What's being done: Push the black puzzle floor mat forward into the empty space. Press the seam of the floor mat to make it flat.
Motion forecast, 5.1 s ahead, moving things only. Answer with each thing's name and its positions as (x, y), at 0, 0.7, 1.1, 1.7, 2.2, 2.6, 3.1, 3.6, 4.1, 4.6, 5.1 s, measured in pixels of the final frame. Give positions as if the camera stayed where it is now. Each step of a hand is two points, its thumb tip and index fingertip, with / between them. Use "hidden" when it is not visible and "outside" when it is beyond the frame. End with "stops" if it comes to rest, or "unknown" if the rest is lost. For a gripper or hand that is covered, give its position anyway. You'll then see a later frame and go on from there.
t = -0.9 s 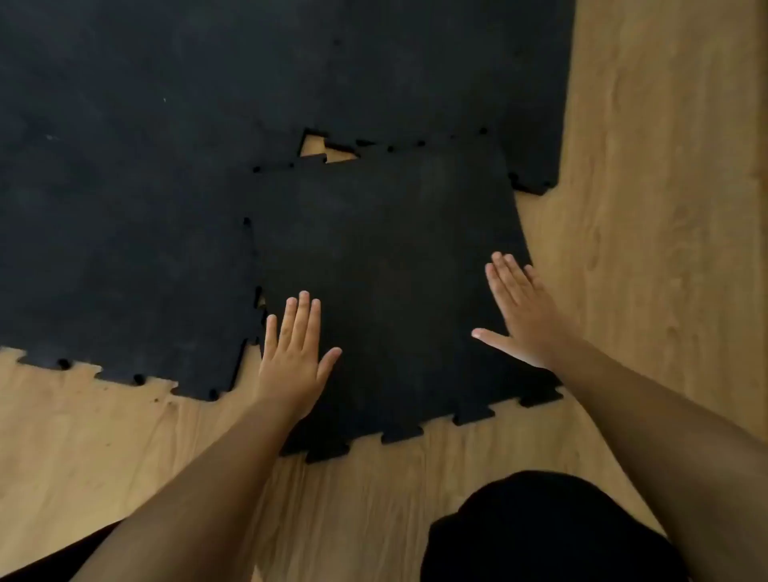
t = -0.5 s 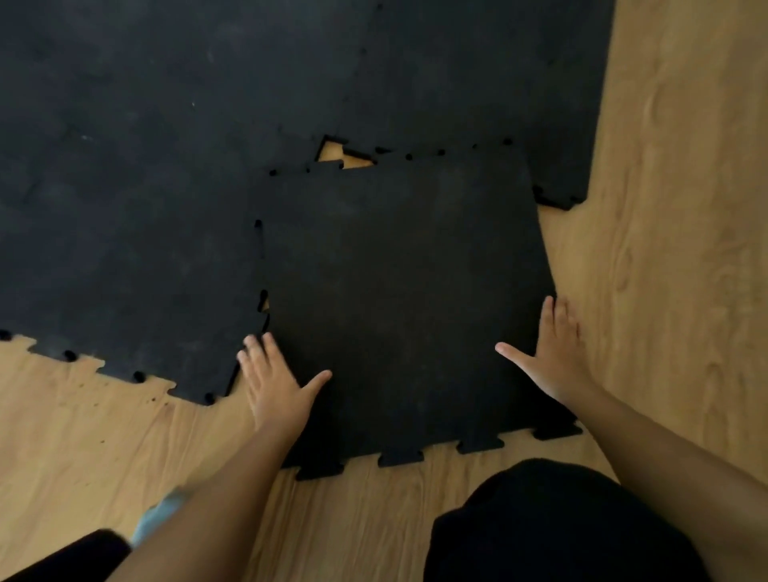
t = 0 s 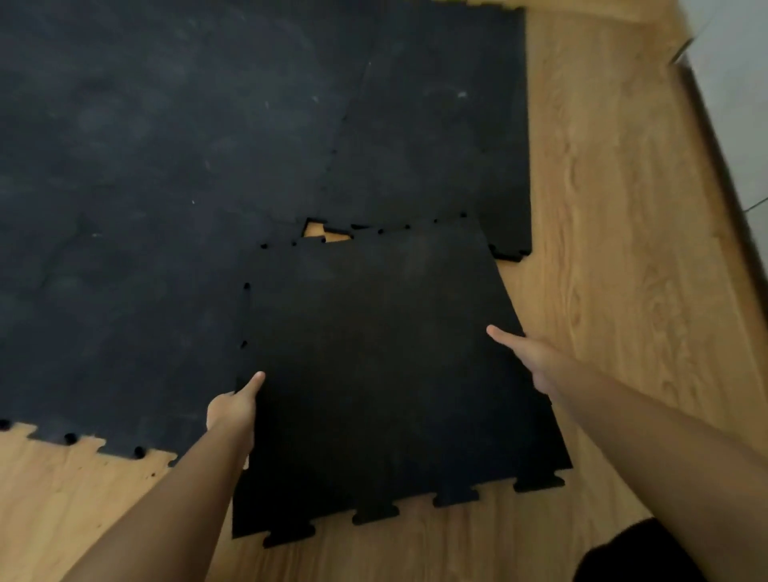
black puzzle floor mat tile: (384, 358) (416, 342) (403, 364) (401, 367) (412, 368) (402, 358) (402, 356) (402, 356) (402, 355) (405, 363) (408, 365)
left hand: (260, 371)/(241, 398) (282, 313)/(266, 323) (277, 347)/(263, 357) (279, 358)/(258, 362) (282, 441)/(247, 413) (338, 507)/(316, 441) (326, 494)/(312, 433) (326, 494)/(309, 433) (326, 496)/(311, 435) (310, 439)/(298, 399) (295, 357)/(254, 355)
right hand: (489, 321)/(520, 336) (540, 354)/(568, 369) (521, 386)/(545, 395) (522, 395)/(548, 410) (365, 401)/(367, 348) (324, 437)/(320, 388) (318, 431)/(315, 384) (286, 387)/(275, 345) (292, 385)/(281, 336) (387, 346)/(416, 296) (490, 363)/(545, 370)

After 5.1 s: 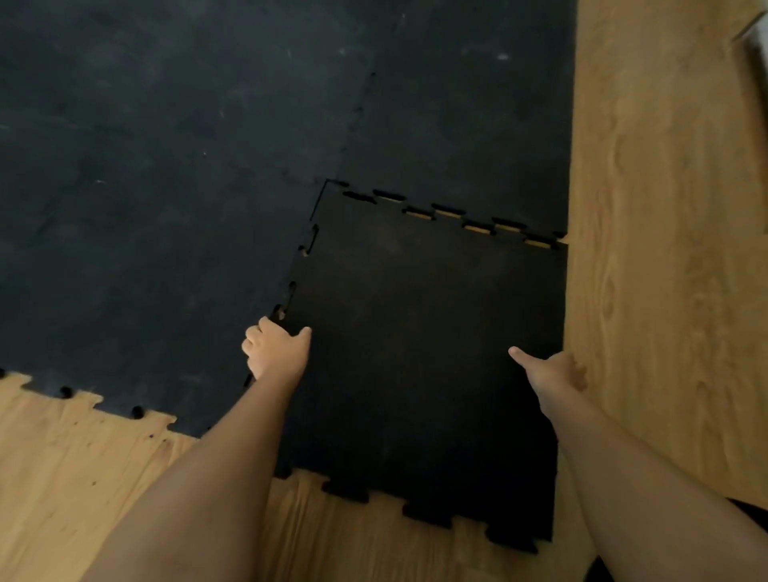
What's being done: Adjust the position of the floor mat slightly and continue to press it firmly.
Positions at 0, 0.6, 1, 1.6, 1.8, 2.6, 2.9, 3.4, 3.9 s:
black puzzle floor mat tile: (422, 344) (423, 348) (424, 342) (436, 340) (421, 325) (413, 306) stops
left hand: (306, 327)/(262, 321) (276, 313)/(266, 323) (284, 317)/(266, 307) (274, 356)/(231, 339) (275, 353)/(239, 338) (284, 347)/(260, 337) (292, 287)/(262, 263) (307, 260)/(286, 237) (315, 265)/(302, 241)
right hand: (513, 349)/(570, 362) (549, 336)/(575, 351) (549, 331)/(568, 344) (384, 306)/(401, 269) (277, 289)/(286, 255) (263, 283)/(265, 246) (279, 233)/(287, 203) (292, 213)/(295, 187) (304, 183)/(316, 156)

